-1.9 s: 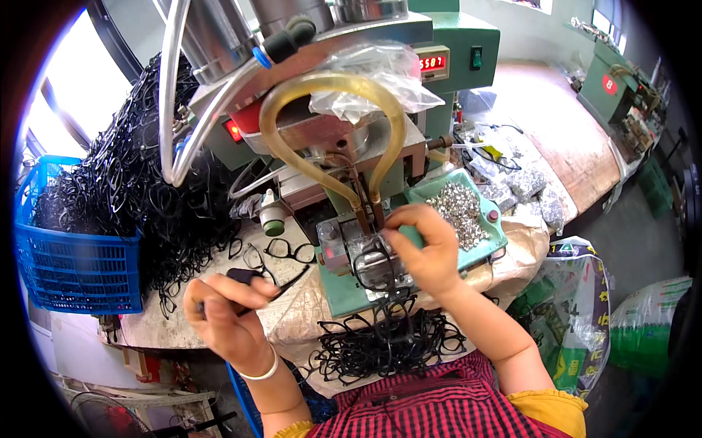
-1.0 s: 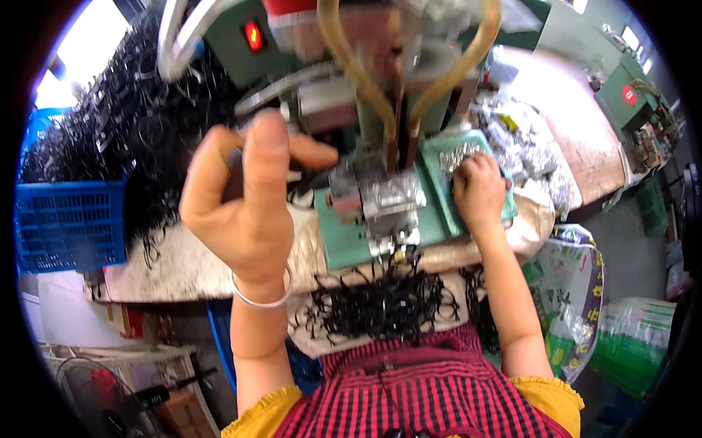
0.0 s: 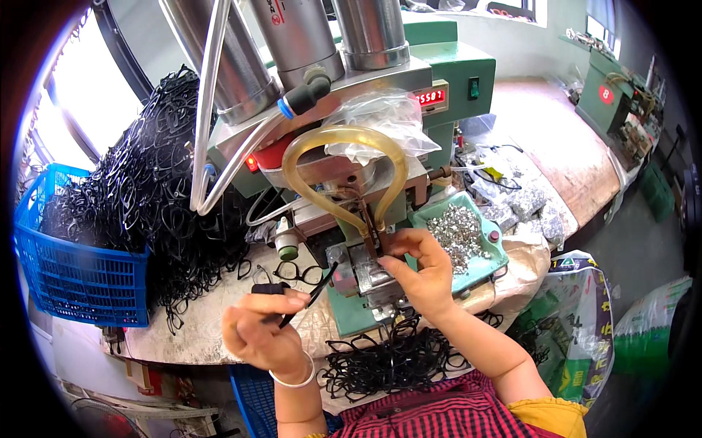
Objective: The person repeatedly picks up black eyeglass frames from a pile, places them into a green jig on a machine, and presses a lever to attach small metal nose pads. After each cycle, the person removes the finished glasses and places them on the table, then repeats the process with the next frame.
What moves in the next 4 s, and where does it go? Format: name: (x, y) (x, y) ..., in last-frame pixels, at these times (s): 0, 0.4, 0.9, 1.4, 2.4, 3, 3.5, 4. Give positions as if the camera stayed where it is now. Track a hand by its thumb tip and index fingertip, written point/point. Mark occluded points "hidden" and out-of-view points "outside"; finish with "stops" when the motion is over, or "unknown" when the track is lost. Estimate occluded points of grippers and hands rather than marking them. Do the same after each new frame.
black eyeglass frame: (307, 298) (345, 295) (386, 290) (402, 317) (402, 317) hidden hidden hidden
black eyeglass frame: (264, 278) (264, 278) (264, 278) (264, 278) (256, 267) (251, 267) (398, 312) (395, 313)
left hand: (228, 323)/(270, 321) (281, 278)/(308, 282) (441, 341)/(404, 341) (262, 352)/(253, 342) (259, 281)/(256, 288) (269, 258)/(285, 249) (405, 323)/(416, 308) (348, 336)/(346, 332)
right hand: (385, 259)/(392, 239) (387, 274)/(399, 237) (462, 237)/(467, 231) (487, 218)/(483, 217) (428, 253)/(424, 244) (382, 259)/(393, 223) (460, 240)/(462, 232) (469, 226)/(468, 220)

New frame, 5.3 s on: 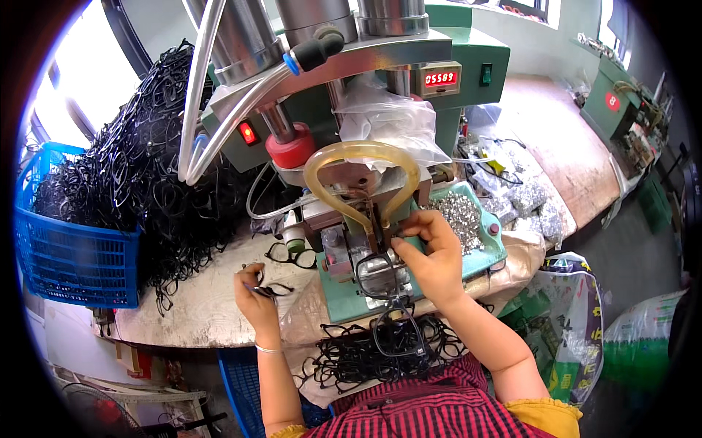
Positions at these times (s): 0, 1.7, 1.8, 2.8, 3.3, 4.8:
black eyeglass frame: (267, 287) (387, 308) (387, 308) hidden hidden hidden
black eyeglass frame: hidden (255, 278) (260, 277) (264, 248) (386, 306) (395, 307)
black eyeglass frame: (292, 256) (292, 256) (292, 256) (292, 256) (292, 256) (281, 234)
left hand: (246, 275)/(256, 280) (268, 281)/(256, 279) (268, 282)/(258, 281) (266, 267)/(266, 246) (380, 319)/(388, 310) (282, 235)/(279, 228)
right hand: (395, 242)/(403, 223) (458, 231)/(458, 225) (464, 237)/(465, 230) (379, 253)/(392, 220) (443, 240)/(446, 225) (453, 256)/(453, 247)

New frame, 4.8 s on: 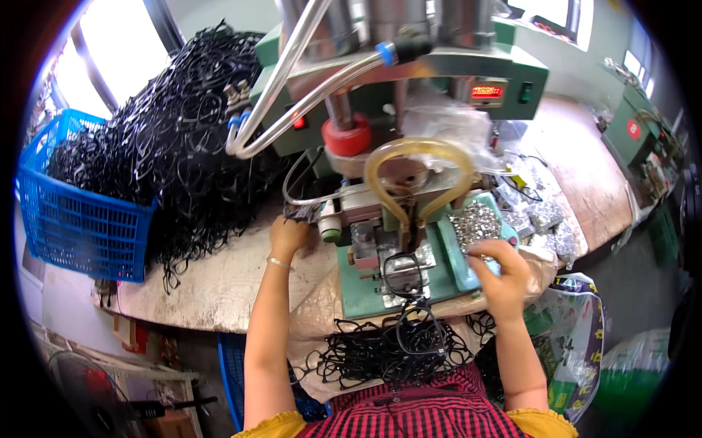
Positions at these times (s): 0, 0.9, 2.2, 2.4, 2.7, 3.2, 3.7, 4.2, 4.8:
black eyeglass frame: (301, 222) (380, 323) (409, 304) (409, 304) (409, 304) hidden hidden hidden hidden
black eyeglass frame: hidden (303, 248) (296, 243) (300, 248) (308, 255) (336, 305) (409, 305) stops
left hand: (301, 223)/(298, 216) (380, 321)/(388, 311) (296, 228)/(290, 227) (310, 221)/(307, 206) (303, 248)/(299, 245) (355, 322)/(356, 315) (414, 318)/(424, 303) (300, 248)/(302, 236) (302, 226)/(295, 229)
right hand: (473, 260)/(474, 251) (441, 247)/(443, 225) (494, 255)/(496, 248) (469, 256)/(470, 247) (419, 243)/(430, 218) (422, 258)/(425, 227) (461, 234)/(462, 226) (463, 230)/(464, 224) (455, 248)/(456, 238)

